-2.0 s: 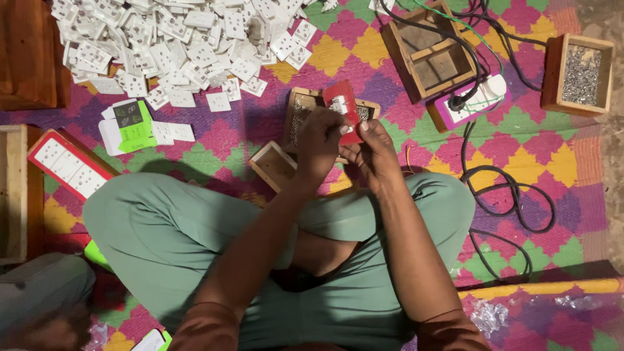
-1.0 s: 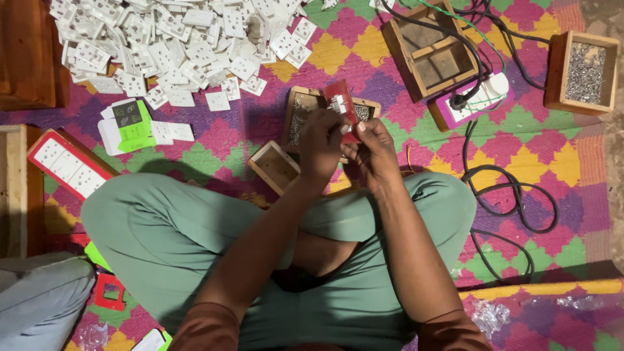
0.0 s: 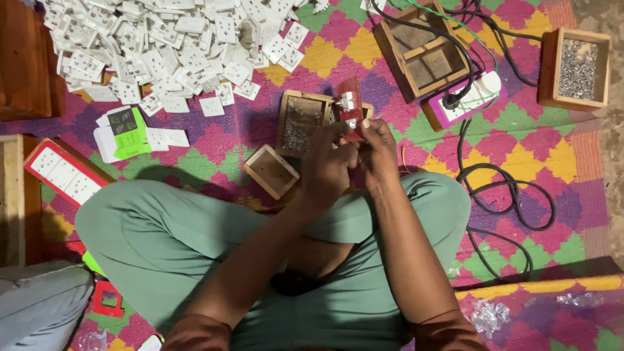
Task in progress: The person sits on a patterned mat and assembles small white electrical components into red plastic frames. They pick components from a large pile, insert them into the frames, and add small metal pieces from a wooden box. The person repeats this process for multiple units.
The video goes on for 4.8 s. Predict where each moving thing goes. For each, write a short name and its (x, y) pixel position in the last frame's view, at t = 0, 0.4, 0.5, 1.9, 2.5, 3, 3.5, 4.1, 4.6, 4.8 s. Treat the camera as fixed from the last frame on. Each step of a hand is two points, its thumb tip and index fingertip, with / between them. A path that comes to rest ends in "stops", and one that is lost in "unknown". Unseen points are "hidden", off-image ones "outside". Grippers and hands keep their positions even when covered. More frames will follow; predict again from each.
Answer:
red faceplate with white socket and switch: (350, 110) (316, 122) (297, 135) (284, 131) outside outside outside hidden hidden hidden
small wooden switch box: (271, 172) (271, 172) (271, 172) (260, 145) outside outside outside hidden hidden hidden
left hand: (348, 145)/(349, 151) (260, 122)/(256, 105) (241, 127)/(231, 102) (225, 131)/(209, 100) (253, 125)/(246, 104) (266, 116)/(260, 109) (263, 122)/(255, 119) (267, 138)/(264, 124) (259, 139)/(248, 123) (249, 136)/(242, 119)
right hand: (363, 124)/(364, 126) (323, 152)/(338, 137) (307, 162)/(323, 143) (295, 163)/(309, 124) outside outside outside outside unknown

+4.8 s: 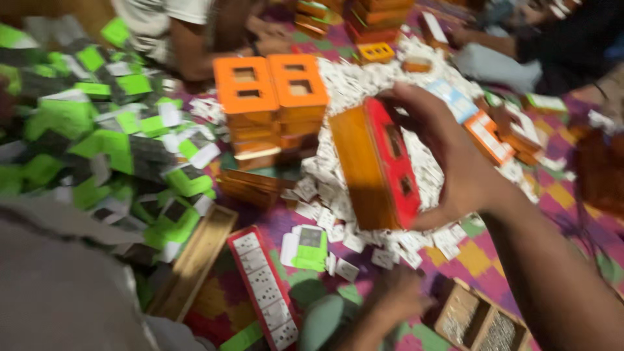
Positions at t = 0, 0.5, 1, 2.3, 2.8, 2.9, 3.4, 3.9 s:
red faceplate with two cutouts: (392, 161) (433, 315) (408, 321) (469, 299) (465, 290) (465, 288) (480, 294) (482, 295)
small wooden switch box: (363, 171) (417, 310) (405, 332) (431, 315) stops
white socket module: hidden hidden hidden hidden (413, 241) (455, 266) (478, 288) (479, 294)
left hand: (429, 297)/(418, 277) (415, 235)/(412, 223) (416, 247)/(408, 236) (385, 252)/(382, 238) (418, 255)/(408, 237) (462, 274)/(448, 255) (483, 291)/(488, 272) (485, 304)/(492, 284)
right hand: (396, 220)/(399, 86) (444, 349)/(433, 277) outside/(394, 294) (509, 297)/(475, 286) (507, 291)/(485, 281) (504, 293)/(479, 283) (509, 293)/(489, 284) (515, 290)/(491, 283)

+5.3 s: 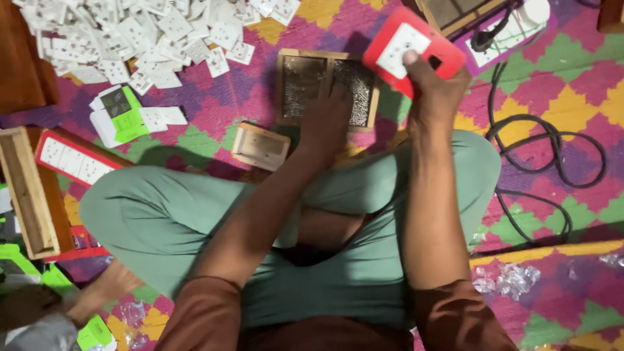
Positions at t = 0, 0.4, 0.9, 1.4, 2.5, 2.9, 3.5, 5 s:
red faceplate with two cutouts: (414, 55) (381, 66) (384, 64) (379, 67) (370, 69) (370, 68) (372, 71) (388, 56)
white socket module: (403, 51) (367, 61) (371, 59) (366, 62) (354, 68) (356, 68) (357, 68) (376, 50)
left hand: (342, 111)/(345, 102) (343, 97)/(343, 92) (338, 109)/(338, 104) (338, 104)/(341, 97) (346, 59)/(343, 49) (352, 60)/(347, 51) (344, 50)/(328, 26) (362, 78)/(360, 68)
right hand: (407, 55)/(422, 39) (375, 64)/(384, 49) (376, 65)/(385, 53) (373, 65)/(381, 54) (357, 71)/(366, 54) (355, 72)/(367, 56) (365, 71)/(376, 57) (382, 56)/(390, 48)

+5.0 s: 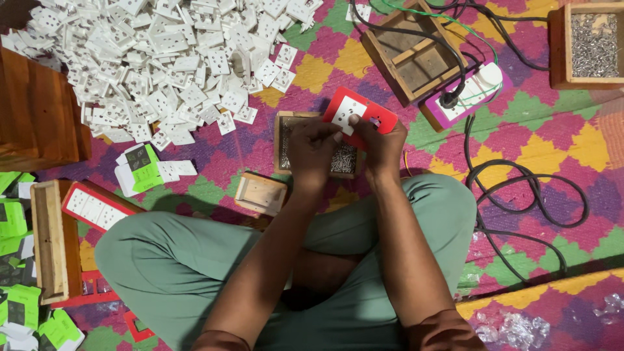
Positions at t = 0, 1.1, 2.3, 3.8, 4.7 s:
red faceplate with two cutouts: (359, 118) (307, 133) (329, 126) (303, 146) (301, 151)
white socket module: (348, 114) (307, 127) (328, 116) (301, 145) (294, 152)
left hand: (339, 136)/(336, 128) (297, 129)/(289, 117) (297, 148)/(300, 141) (277, 141)/(281, 132) (285, 158)/(277, 144)
right hand: (354, 118)/(360, 112) (296, 159)/(310, 119) (347, 136)/(321, 112) (312, 177)/(307, 132) (310, 180)/(308, 136)

